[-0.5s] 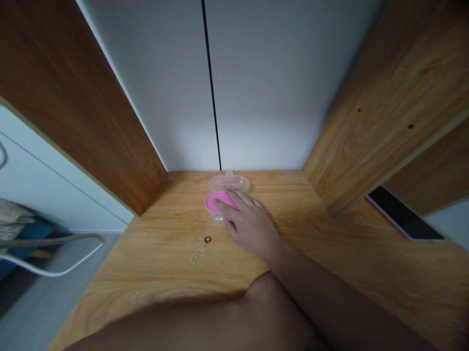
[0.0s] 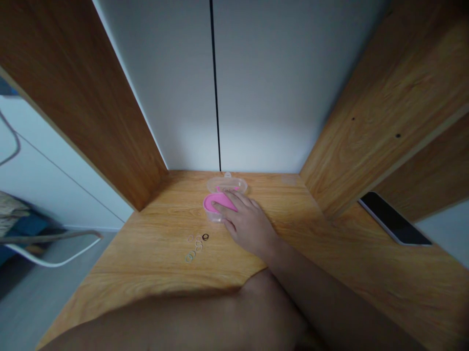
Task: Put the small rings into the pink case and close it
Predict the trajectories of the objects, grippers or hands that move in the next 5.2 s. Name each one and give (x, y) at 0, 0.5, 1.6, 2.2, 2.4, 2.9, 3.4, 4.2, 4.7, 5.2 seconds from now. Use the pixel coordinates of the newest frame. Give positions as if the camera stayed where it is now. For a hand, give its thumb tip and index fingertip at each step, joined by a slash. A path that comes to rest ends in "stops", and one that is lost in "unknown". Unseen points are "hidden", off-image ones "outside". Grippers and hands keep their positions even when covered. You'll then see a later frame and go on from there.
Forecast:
pink case with clear lid: (224, 202) (221, 210) (232, 211) stops
small black ring: (205, 237) (205, 237) (205, 237) (205, 237) (205, 237) (217, 244) (231, 253) (227, 251) (227, 249) (221, 238)
left hand: outside/(331, 314) outside/(331, 333) (220, 235)/(217, 206) (197, 220)/(206, 216) (199, 225)/(202, 228) (208, 237)/(204, 239) (224, 257)/(226, 259) (222, 256)/(223, 255) (220, 254)/(219, 254) (214, 243)/(215, 245)
right hand: (225, 218)/(214, 204) (220, 231)/(212, 209) (239, 231)/(242, 195) (241, 228)/(237, 200) (242, 232)/(236, 202) (251, 231)/(243, 211) (235, 252)/(231, 251) (231, 254)/(226, 252) (233, 249)/(230, 249) (240, 241)/(235, 240)

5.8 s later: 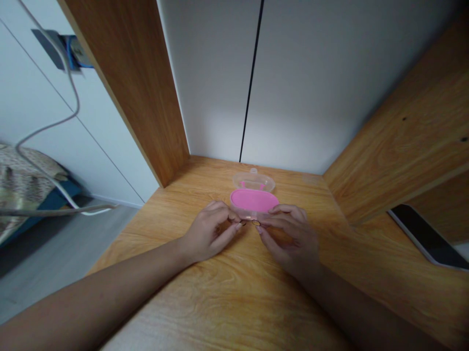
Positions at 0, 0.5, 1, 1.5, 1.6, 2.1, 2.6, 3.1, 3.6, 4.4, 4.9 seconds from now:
small black ring: (243, 222) (248, 232) (248, 234) stops
left hand: (239, 225)/(240, 226) (245, 237)/(242, 236) (247, 241)/(245, 237) stops
right hand: (262, 225)/(259, 222) (256, 233)/(252, 231) (254, 235)/(250, 234) (253, 236)/(251, 233) (252, 236)/(250, 232) (254, 236)/(254, 239) (253, 238)/(254, 242) (252, 240)/(253, 243) (257, 241)/(255, 241) (257, 243)/(255, 240) (255, 239)/(253, 238)

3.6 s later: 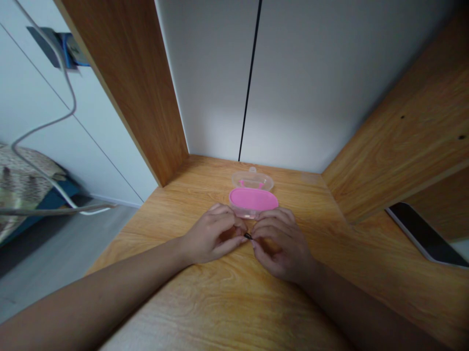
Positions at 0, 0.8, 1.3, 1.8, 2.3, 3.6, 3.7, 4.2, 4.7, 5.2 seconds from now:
small black ring: (248, 236) (249, 238) (247, 235) (246, 235) (245, 236) (271, 205) stops
left hand: (245, 241)/(244, 234) (246, 243)/(242, 240) (245, 240)/(244, 238) (244, 239)/(241, 237) (243, 239)/(241, 239) (232, 220)/(237, 222) (232, 221)/(237, 221) unknown
right hand: (256, 240)/(254, 239) (256, 241)/(253, 239) (254, 238)/(251, 237) (251, 239)/(249, 235) (252, 237)/(250, 235) (276, 205)/(272, 199) stops

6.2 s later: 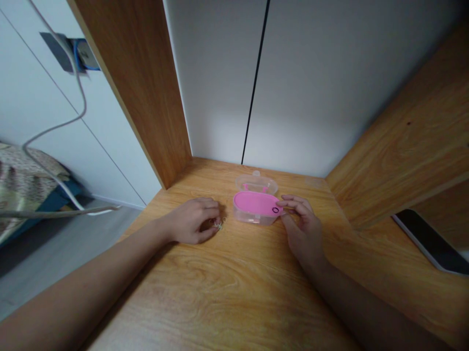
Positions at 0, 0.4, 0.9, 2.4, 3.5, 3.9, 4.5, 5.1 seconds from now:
small pale green ring: (218, 225) (221, 222) (218, 218) (221, 219) (249, 242) stops
left hand: (214, 229)/(216, 228) (219, 222)/(217, 224) (216, 221)/(215, 219) (220, 218)/(218, 219) (248, 245)/(247, 245) (246, 249)/(249, 244) (244, 246)/(244, 244) (243, 245)/(242, 243)
right hand: (282, 208)/(277, 205) (282, 209)/(277, 206) (281, 209)/(275, 207) (282, 211)/(276, 208) (257, 245)/(254, 240) (255, 240)/(254, 241) stops

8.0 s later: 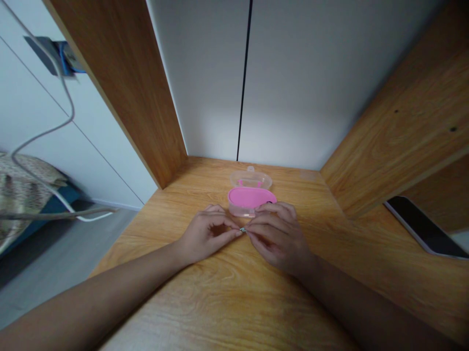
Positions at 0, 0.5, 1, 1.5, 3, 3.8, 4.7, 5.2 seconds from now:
small pale green ring: (243, 230) (242, 233) (244, 235) (242, 232) (248, 237) (242, 241) stops
left hand: (241, 233)/(240, 233) (242, 238)/(242, 237) (241, 236)/(242, 237) (240, 235)/(240, 238) (244, 244)/(253, 240) (244, 251)/(248, 241) (243, 247)/(248, 240) (245, 250)/(249, 245)
right hand: (250, 229)/(248, 231) (248, 234)/(246, 235) (247, 233)/(248, 233) (247, 233)/(245, 232) (250, 236)/(249, 234) (248, 241)/(244, 237) (244, 243)/(243, 237) (246, 244)/(244, 240)

